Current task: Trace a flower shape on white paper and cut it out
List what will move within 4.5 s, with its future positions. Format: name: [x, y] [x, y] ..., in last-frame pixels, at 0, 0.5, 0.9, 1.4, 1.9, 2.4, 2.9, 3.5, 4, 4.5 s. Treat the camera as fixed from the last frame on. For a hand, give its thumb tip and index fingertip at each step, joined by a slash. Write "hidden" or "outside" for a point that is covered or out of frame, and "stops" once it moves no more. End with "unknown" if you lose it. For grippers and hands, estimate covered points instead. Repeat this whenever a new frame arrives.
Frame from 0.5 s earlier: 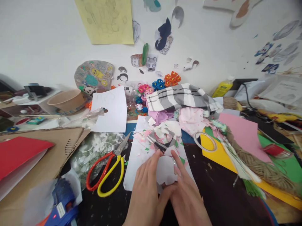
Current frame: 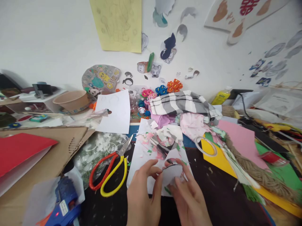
small white paper cutout: [172, 175] [171, 183] [165, 178] [168, 181] [168, 182] [168, 179] [172, 185] [179, 178] [170, 169] [163, 172]
black and grey cutout piece: [173, 164] [171, 172] [168, 177] [172, 173] [173, 174] [172, 177] [180, 170] [208, 168] [197, 165] [197, 165]
left hand: [157, 174]/[156, 162] [157, 173]/[157, 164] [168, 184]/[163, 197] [165, 181]/[165, 198] [163, 181]/[163, 198] [165, 182]/[166, 197] [162, 186]/[162, 202] [164, 186]/[162, 198] [161, 168]/[159, 179] [153, 179]/[153, 186]
right hand: [178, 176]/[176, 161] [185, 185]/[169, 167] [176, 196]/[173, 163] [182, 185]/[176, 162] [184, 178]/[176, 163] [172, 186]/[167, 168] [190, 179]/[182, 170] [216, 164]/[208, 155] [174, 165]/[177, 178] [165, 180]/[167, 195]

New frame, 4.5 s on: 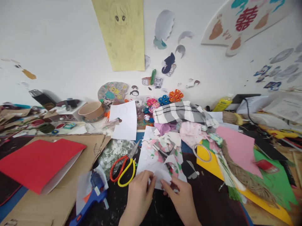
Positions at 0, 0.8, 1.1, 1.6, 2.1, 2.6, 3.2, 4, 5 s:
red and black pen: hidden [166, 160] [166, 160] [176, 157] [179, 154] [180, 156] [180, 156] [201, 192] [196, 181]
left hand: [154, 177]/[154, 182] [142, 173]/[140, 175] [148, 172]/[149, 170] [165, 162]/[166, 156] [163, 157]/[163, 152] [176, 157]/[177, 154] [169, 154]/[170, 151] [166, 199]/[170, 194] [152, 186]/[154, 179]
right hand: [162, 178]/[163, 189] [173, 174]/[171, 178] [170, 168]/[173, 171] [182, 161]/[183, 160] [197, 159]/[199, 155] [193, 161]/[192, 157] [195, 162]/[197, 158] [192, 182]/[187, 174] [181, 171]/[177, 160]

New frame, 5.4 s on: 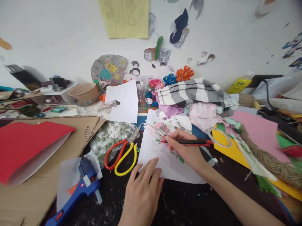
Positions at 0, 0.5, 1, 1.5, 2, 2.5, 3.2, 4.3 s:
red and black pen: [187, 143] [187, 156] [181, 156] [179, 157] stops
right hand: [165, 136]/[168, 141] [162, 147]/[165, 148] [157, 150]/[167, 159] [156, 153]/[167, 164] stops

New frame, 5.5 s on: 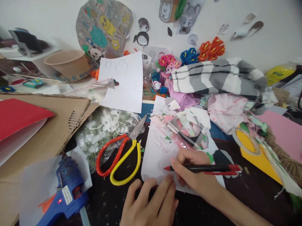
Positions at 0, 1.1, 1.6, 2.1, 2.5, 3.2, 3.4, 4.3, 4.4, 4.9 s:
right hand: [169, 159]/[182, 173] [170, 159]/[184, 174] [168, 157]/[181, 172] [168, 155]/[180, 167] [167, 157]/[180, 172] [167, 157]/[180, 169] [168, 159]/[180, 172] [170, 159]/[184, 174] stops

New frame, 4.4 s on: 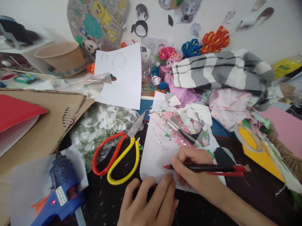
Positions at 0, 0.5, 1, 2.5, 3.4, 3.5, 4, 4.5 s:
red and black pen: [206, 168] [207, 168] [210, 167] [199, 159] [197, 158] [196, 157] [194, 152] [193, 150]
left hand: [174, 192]/[174, 183] [174, 194]/[174, 186] [178, 198]/[178, 190] [172, 196]/[174, 195] [173, 199]/[176, 195] [174, 200]/[178, 197] [170, 191]/[173, 188] [183, 190]/[176, 176]
right hand: [170, 158]/[184, 173] [171, 157]/[186, 173] [173, 157]/[189, 175] [166, 155]/[182, 167] [168, 159]/[182, 169] [168, 160]/[181, 169] [168, 154]/[181, 162] [167, 153]/[179, 161]

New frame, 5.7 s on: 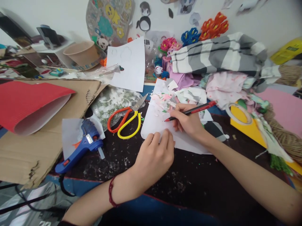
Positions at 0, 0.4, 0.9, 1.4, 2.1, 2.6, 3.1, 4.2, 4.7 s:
red and black pen: [191, 112] [190, 111] [190, 111] [190, 111] [190, 112] [191, 114] [189, 114] [193, 119] [192, 120]

